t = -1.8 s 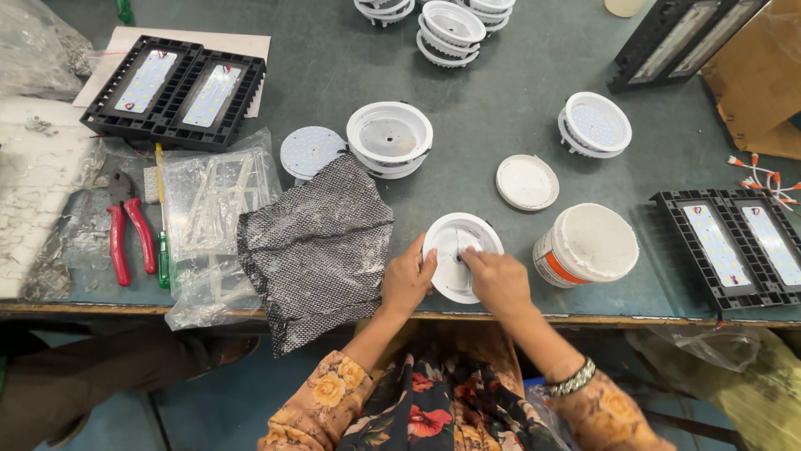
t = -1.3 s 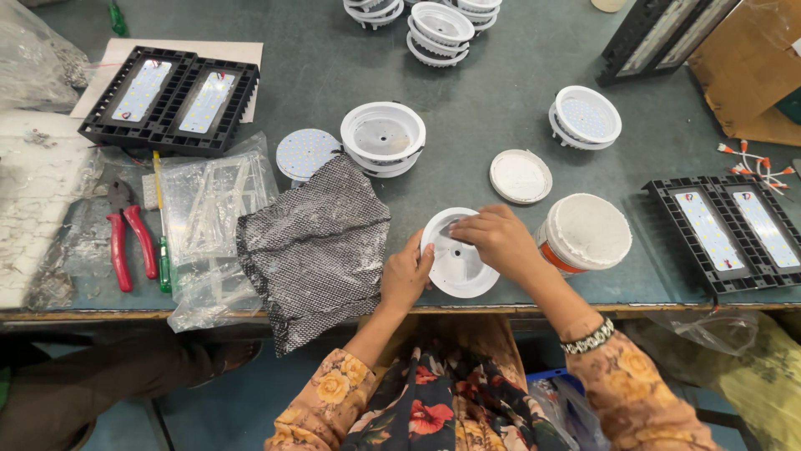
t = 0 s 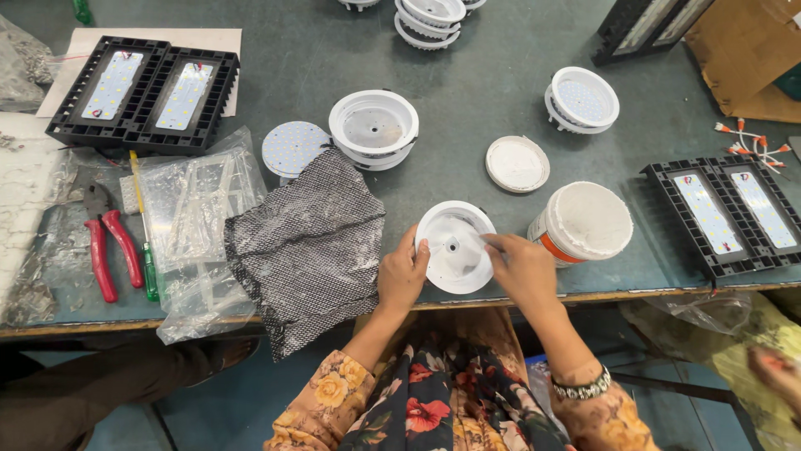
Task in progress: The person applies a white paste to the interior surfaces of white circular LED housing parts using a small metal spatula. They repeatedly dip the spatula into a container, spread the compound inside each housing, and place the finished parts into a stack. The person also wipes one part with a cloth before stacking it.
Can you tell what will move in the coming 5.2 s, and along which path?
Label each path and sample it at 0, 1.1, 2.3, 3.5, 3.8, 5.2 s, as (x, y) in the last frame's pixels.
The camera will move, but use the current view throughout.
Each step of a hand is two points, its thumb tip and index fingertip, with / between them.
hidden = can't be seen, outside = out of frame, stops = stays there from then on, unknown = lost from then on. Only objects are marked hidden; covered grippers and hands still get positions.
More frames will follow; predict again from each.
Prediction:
white round LED housing: (456, 247) (460, 243) (472, 231) stops
small metal spatula: (479, 242) (455, 227) (700, 261) (620, 228) (623, 210) (591, 222)
round LED circuit plate: (295, 148) (295, 148) (297, 144) (266, 117) (244, 89) (481, 244)
left hand: (426, 241)/(421, 222) (433, 239)/(427, 219) (328, 130)/(294, 100) (290, 105)/(261, 76) (190, 68)/(227, 66) (436, 213)/(486, 207)
right hand: (488, 247)/(485, 235) (477, 237)/(462, 224) (712, 270)/(710, 264) (619, 231)/(608, 223) (628, 205)/(618, 200) (615, 223)/(603, 206)

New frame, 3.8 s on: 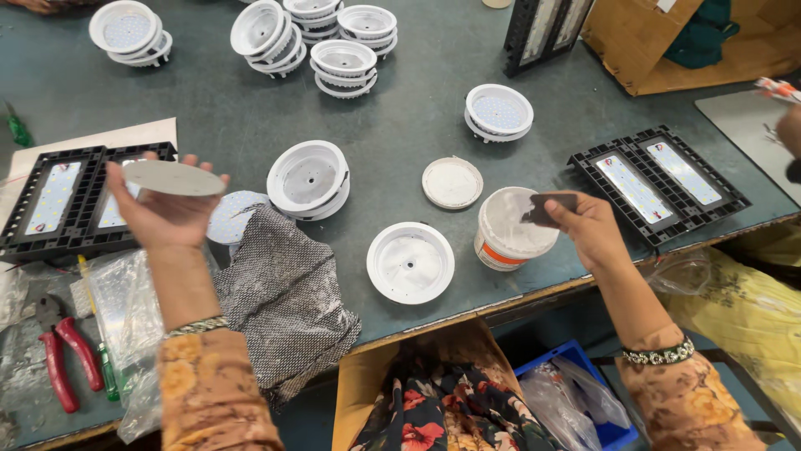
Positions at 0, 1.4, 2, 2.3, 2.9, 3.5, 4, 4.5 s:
small metal spatula: (546, 209) (511, 229) (414, 307) (417, 332) (412, 314) (413, 311) (429, 313) (405, 267)
round LED circuit plate: (173, 178) (409, 274) (402, 283) (395, 284) (399, 296) (399, 295) (387, 292) (410, 309)
left hand: (112, 173)/(152, 162) (363, 254)/(408, 238) (363, 297)/(385, 235) (353, 296)/(376, 238) (381, 324)/(384, 242) (386, 326)/(385, 244) (372, 314)/(370, 244) (396, 346)/(403, 255)
right hand: (548, 204)/(540, 200) (530, 226)/(519, 212) (447, 330)/(428, 320) (447, 363)/(430, 346) (452, 318)/(434, 307) (455, 311)/(437, 301) (464, 318)/(449, 309) (440, 275)/(425, 262)

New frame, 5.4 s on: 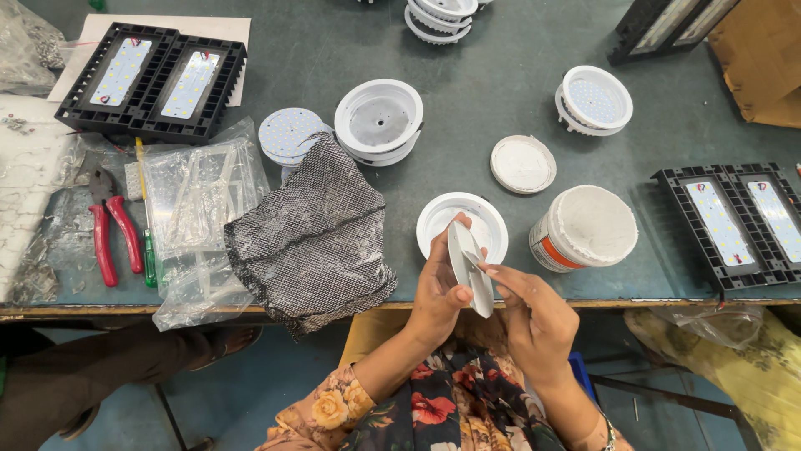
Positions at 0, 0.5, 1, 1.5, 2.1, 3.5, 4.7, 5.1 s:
small metal spatula: (476, 263) (476, 258) (473, 288) (466, 292) (486, 306) (467, 253) (458, 249) (452, 278)
round LED circuit plate: (469, 268) (453, 262) (445, 264) (449, 271) (424, 250) (462, 274) (454, 267) (447, 255)
left hand: (465, 295)/(462, 221) (410, 229)/(468, 211) (399, 222)/(471, 220) (407, 227)/(475, 229) (378, 218)/(439, 213) (442, 295)/(456, 216) (439, 307)/(443, 207) (428, 282)/(437, 200)
right hand: (504, 283)/(494, 267) (519, 263)/(507, 250) (514, 303)/(492, 292) (500, 311)/(482, 302) (519, 320)/(509, 313) (498, 272)/(492, 256) (492, 265)/(485, 251) (484, 298)/(477, 285)

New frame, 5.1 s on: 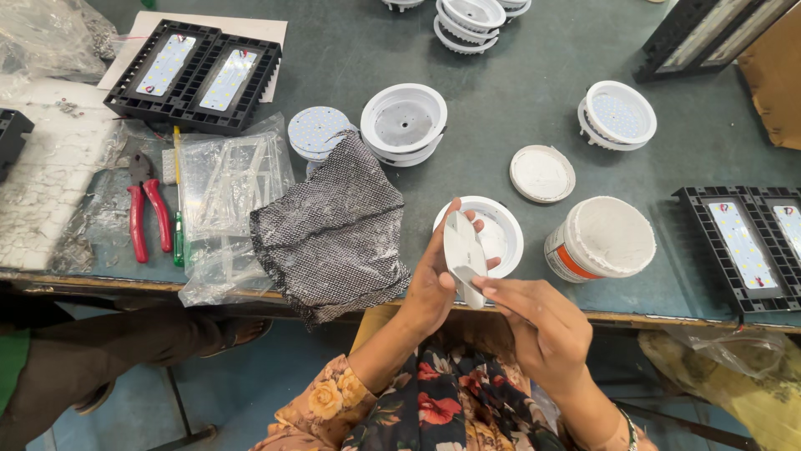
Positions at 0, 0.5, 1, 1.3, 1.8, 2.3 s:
white round LED housing: (479, 237) (479, 237) (479, 237) (479, 237) (506, 130) (556, 82)
small metal spatula: (469, 278) (507, 291) (589, 290) (611, 305) (630, 325) (635, 344)
round LED circuit plate: (464, 258) (456, 258) (484, 233) (471, 236) (502, 132) (556, 82)
left hand: (445, 281)/(457, 205) (428, 266)/(460, 204) (498, 266)/(503, 196) (447, 218)/(428, 186) (479, 128)/(468, 122) (520, 99)/(515, 86)
right hand: (500, 299)/(494, 286) (542, 308)/(536, 294) (604, 301)/(608, 288) (627, 315)/(631, 303) (654, 343)/(650, 326) (657, 363)/(640, 342)

